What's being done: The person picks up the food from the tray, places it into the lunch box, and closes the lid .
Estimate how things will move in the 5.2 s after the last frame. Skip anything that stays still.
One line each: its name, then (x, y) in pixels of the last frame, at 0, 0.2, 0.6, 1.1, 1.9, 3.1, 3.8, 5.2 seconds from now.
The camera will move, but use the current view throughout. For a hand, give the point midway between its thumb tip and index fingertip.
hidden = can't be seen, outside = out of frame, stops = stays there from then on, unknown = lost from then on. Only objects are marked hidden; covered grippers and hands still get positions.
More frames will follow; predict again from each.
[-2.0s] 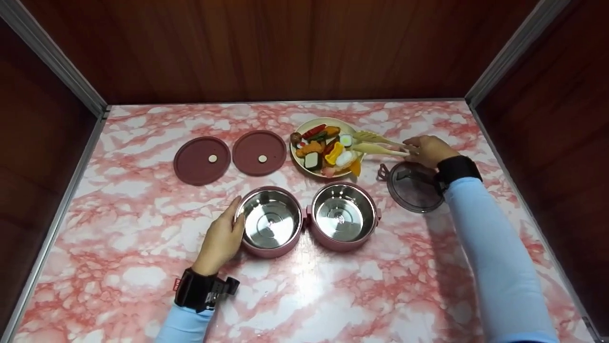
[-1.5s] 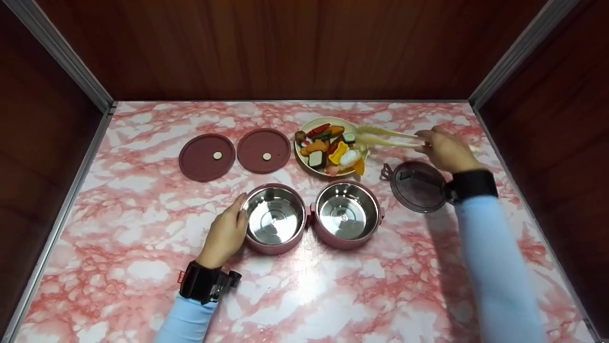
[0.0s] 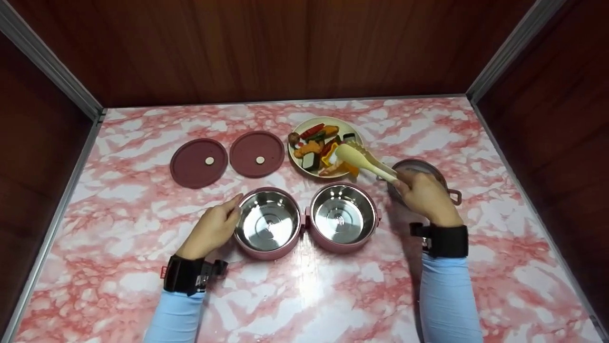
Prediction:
cream serving tongs: (376, 167) (375, 166) (376, 160) (381, 152) (301, 204) (301, 219) (297, 225) (385, 172)
toy shrimp sushi: (331, 169) (331, 169) (334, 161) (338, 148) (262, 213) (262, 231) (259, 237) (258, 237)
right hand: (397, 176) (395, 172) (396, 166) (402, 161) (330, 205) (326, 225) (325, 227) (407, 183)

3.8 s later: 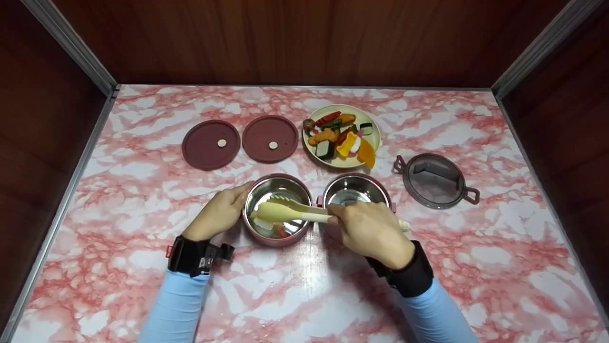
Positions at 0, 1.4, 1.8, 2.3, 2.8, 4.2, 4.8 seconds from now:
cream serving tongs: (309, 213) (403, 165) (401, 167) (394, 170) (394, 168) (393, 151) (332, 182)
orange toy food slice: (366, 154) (366, 154) (366, 154) (369, 155) (366, 153) (362, 127) (294, 169)
right hand: (338, 217) (425, 178) (419, 179) (411, 184) (411, 181) (414, 157) (359, 187)

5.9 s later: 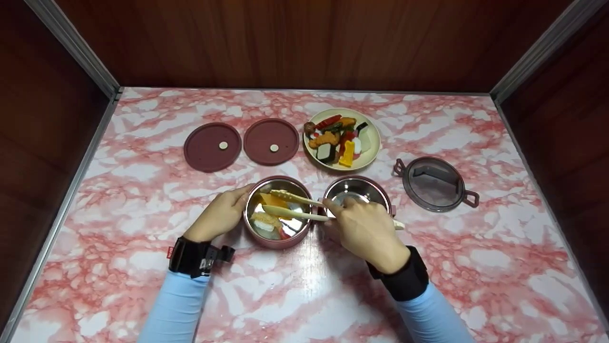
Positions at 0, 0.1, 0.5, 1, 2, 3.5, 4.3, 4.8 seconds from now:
cream serving tongs: (312, 209) (312, 209) (319, 196) (360, 154) (374, 170) (374, 170) (376, 171) (375, 164)
right hand: (330, 211) (330, 211) (340, 198) (387, 172) (398, 183) (395, 178) (400, 178) (403, 174)

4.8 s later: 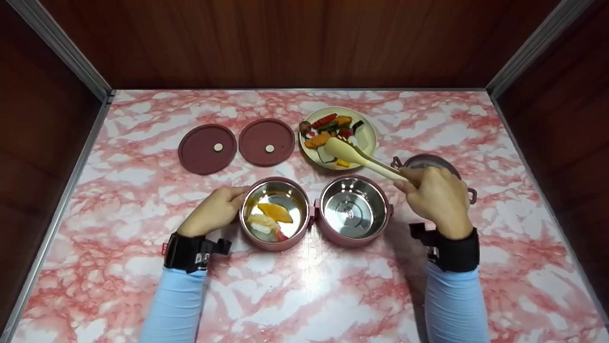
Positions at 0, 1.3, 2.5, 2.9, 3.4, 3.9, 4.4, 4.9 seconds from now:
cream serving tongs: (371, 163) (320, 198) (312, 200) (320, 199) (312, 205) (309, 199) (372, 155) (392, 162)
toy maki roll: (327, 153) (281, 195) (274, 195) (280, 197) (273, 200) stops
right hand: (400, 173) (351, 202) (345, 203) (349, 204) (347, 208) (346, 200) (403, 168) (415, 178)

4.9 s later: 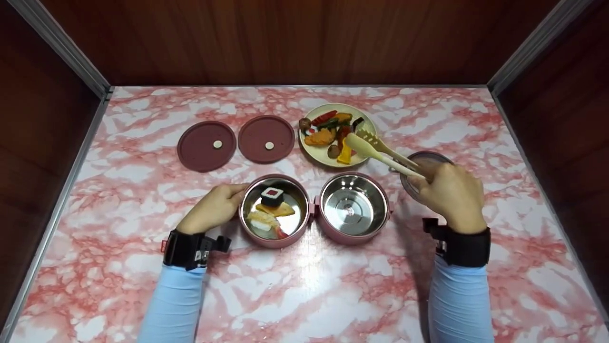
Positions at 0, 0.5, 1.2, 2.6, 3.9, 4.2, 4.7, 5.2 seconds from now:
cream serving tongs: (392, 159) (390, 162) (376, 166) (370, 159) (310, 207) (311, 200) (358, 159) (348, 118)
yellow toy egg sushi: (345, 152) (345, 152) (337, 152) (319, 140) (260, 208) stops
right hand: (416, 175) (415, 181) (397, 173) (397, 170) (341, 210) (345, 203) (390, 169) (375, 124)

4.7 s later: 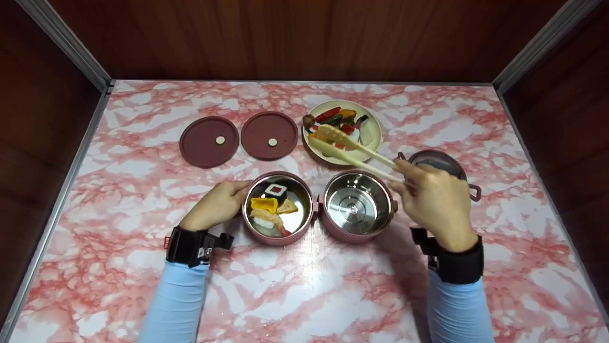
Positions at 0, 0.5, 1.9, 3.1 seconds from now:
cream serving tongs: (364, 157) (354, 116) (357, 120) (391, 107)
toy fried chicken piece: (322, 137) (322, 137) (320, 135) (338, 115)
right hand: (395, 169) (381, 122) (393, 112) (422, 101)

